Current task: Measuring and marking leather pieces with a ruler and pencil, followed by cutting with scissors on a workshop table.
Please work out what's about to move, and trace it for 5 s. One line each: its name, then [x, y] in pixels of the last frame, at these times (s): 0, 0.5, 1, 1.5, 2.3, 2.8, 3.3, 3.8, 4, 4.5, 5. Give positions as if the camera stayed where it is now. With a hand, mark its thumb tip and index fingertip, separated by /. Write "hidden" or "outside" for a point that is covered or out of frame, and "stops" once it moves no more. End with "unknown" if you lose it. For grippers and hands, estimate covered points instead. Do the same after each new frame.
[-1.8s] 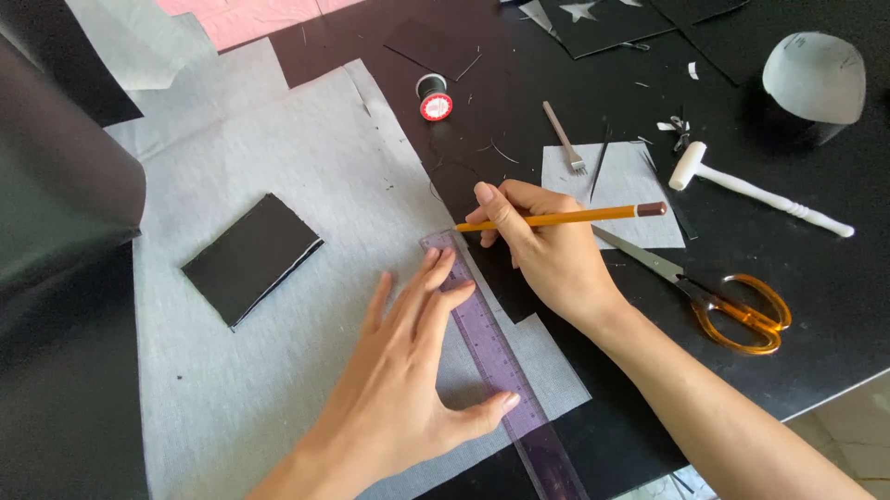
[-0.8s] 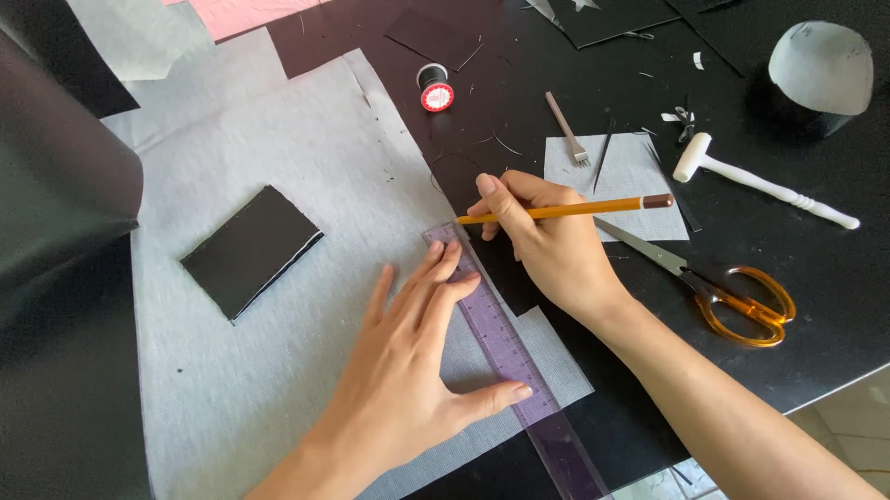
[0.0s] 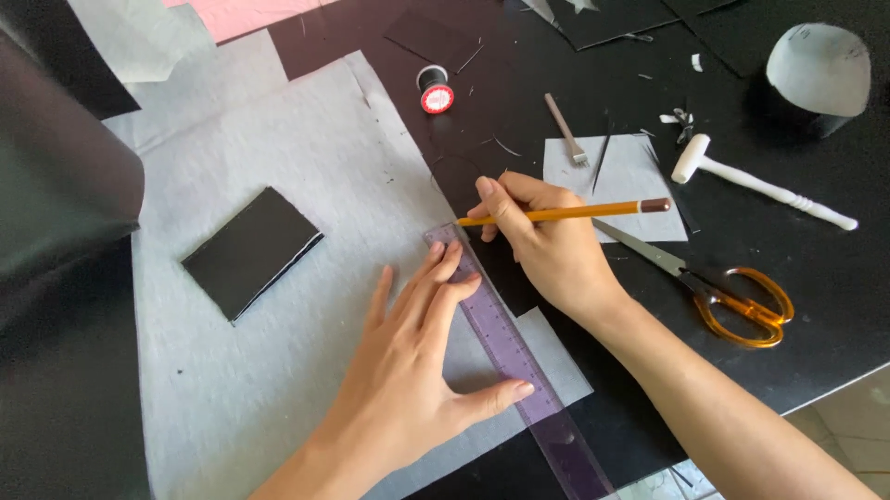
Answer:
yellow pencil: [562, 214] [565, 208] [564, 212] [563, 214] [564, 213] [564, 220] [565, 224] [567, 215] [577, 206] [575, 208] [581, 203]
right hand: [484, 182]/[477, 226] [490, 176]/[479, 222] [487, 179]/[476, 225] [485, 181]/[482, 229] [487, 182]/[492, 231] [485, 184]/[499, 237] [481, 187]/[498, 242] [486, 184]/[479, 234] [495, 181]/[486, 238] [495, 184]/[489, 244] [500, 188]/[499, 256]

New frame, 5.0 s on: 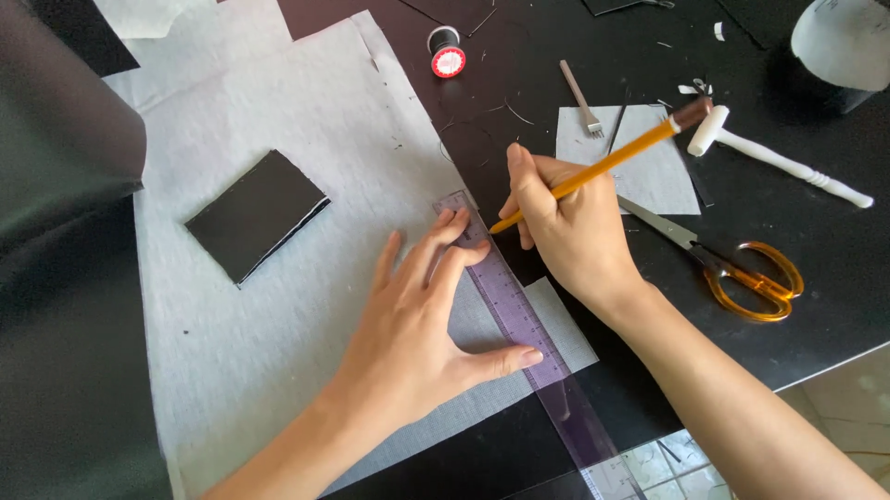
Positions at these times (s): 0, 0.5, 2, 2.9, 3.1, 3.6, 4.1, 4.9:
purple transparent ruler: [553, 385] [552, 385] [550, 388] [430, 435] [409, 451] [515, 438] [543, 409] [556, 401]
yellow pencil: [597, 169] [663, 252] [816, 466] [643, 423] [654, 429] [688, 405] [680, 400] [722, 262]
left hand: [539, 358]/[486, 256] [536, 358]/[485, 256] [532, 360]/[481, 258] [407, 379]/[374, 274] [384, 402]/[348, 297] [490, 394]/[445, 284] [523, 367]/[474, 256] [546, 375]/[480, 261]
right hand: [514, 152]/[510, 224] [566, 219]/[543, 280] [684, 362]/[644, 417] [579, 389]/[575, 372] [585, 393]/[588, 370] [636, 358]/[624, 335] [631, 358]/[621, 336] [700, 180]/[587, 195]

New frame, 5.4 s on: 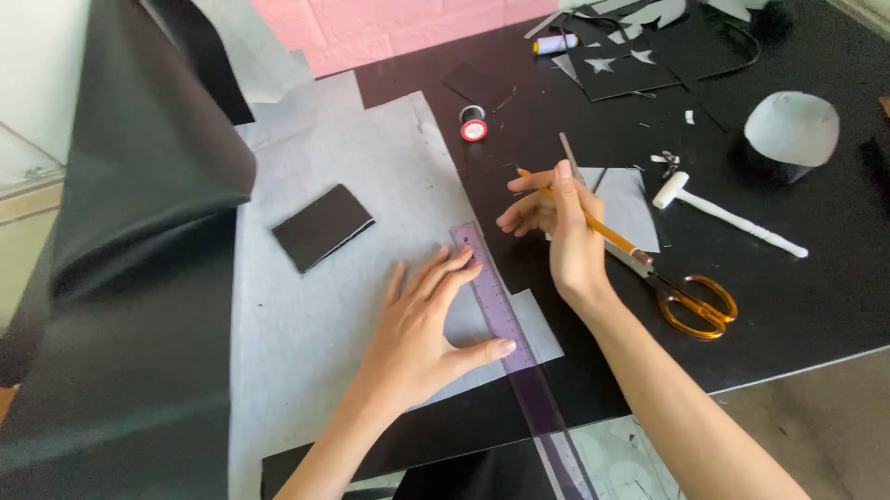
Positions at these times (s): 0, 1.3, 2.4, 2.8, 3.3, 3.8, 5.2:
yellow pencil: [584, 215] [594, 212] [603, 209] [605, 210] [610, 209] stops
right hand: [568, 164]/[508, 187] [575, 163]/[517, 192] [585, 158]/[526, 188] [588, 158]/[528, 188] [591, 156]/[530, 186] stops

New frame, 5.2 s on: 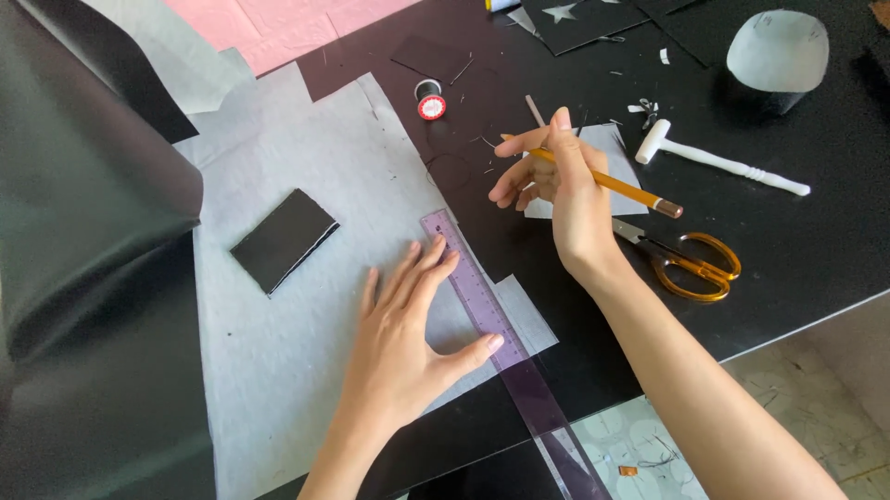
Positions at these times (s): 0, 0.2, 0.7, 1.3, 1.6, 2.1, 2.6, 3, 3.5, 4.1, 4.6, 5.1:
yellow pencil: [588, 174] [588, 175] [536, 201] [524, 196] stops
right hand: [560, 115]/[498, 161] [558, 117]/[497, 163] [492, 167]/[477, 156] [472, 169]/[469, 205] [470, 172]/[469, 207] [469, 174]/[470, 209] stops

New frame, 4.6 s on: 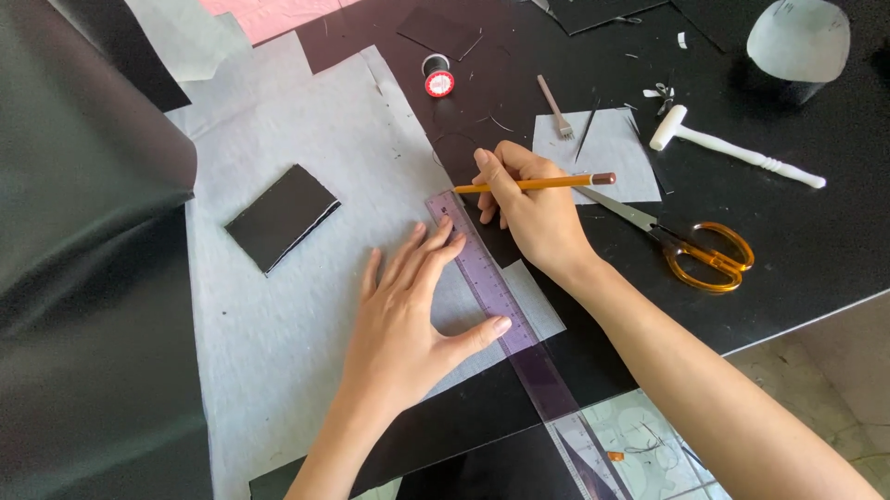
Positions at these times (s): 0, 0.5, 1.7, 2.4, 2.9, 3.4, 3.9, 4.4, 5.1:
yellow pencil: [534, 183] [534, 183] [544, 187] [545, 186] [543, 182] [540, 181] [538, 183] [549, 183] [590, 246]
right hand: [480, 154]/[484, 193] [481, 152]/[485, 191] [484, 149]/[484, 189] [484, 149]/[483, 188] [485, 145]/[483, 187] [483, 145]/[481, 187] [482, 147]/[482, 189] [491, 147]/[489, 196] [519, 207]/[527, 261]

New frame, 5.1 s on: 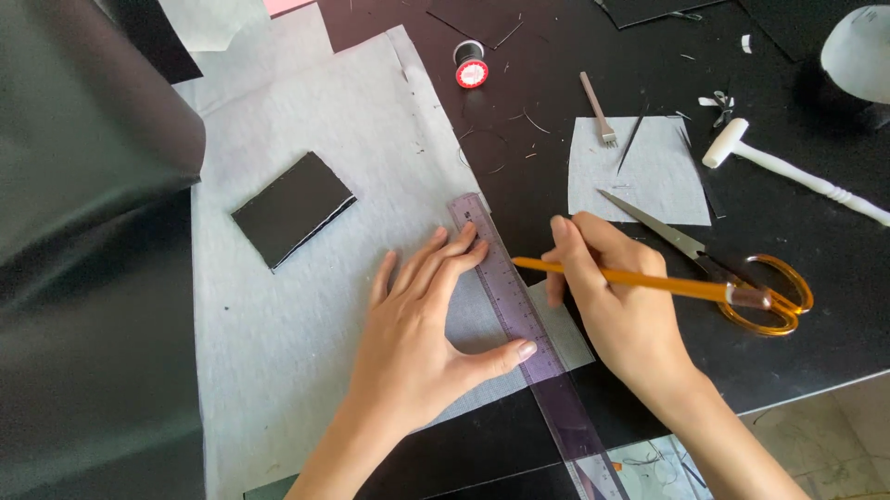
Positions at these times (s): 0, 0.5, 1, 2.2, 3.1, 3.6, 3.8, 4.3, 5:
purple transparent ruler: [548, 382] [547, 385] [548, 387] [535, 395] [483, 416] [481, 416] stops
yellow pencil: [637, 279] [652, 332] [679, 391] [727, 439] [617, 406] [627, 398] stops
left hand: [530, 346]/[487, 251] [531, 349]/[485, 254] [530, 352]/[484, 256] [519, 354]/[480, 257] [460, 339]/[450, 251] [457, 345]/[450, 255] stops
right hand: [558, 227]/[562, 287] [573, 270]/[582, 326] [592, 313]/[600, 370] [661, 360]/[634, 352] [585, 364]/[559, 339] [620, 362]/[580, 331] stops

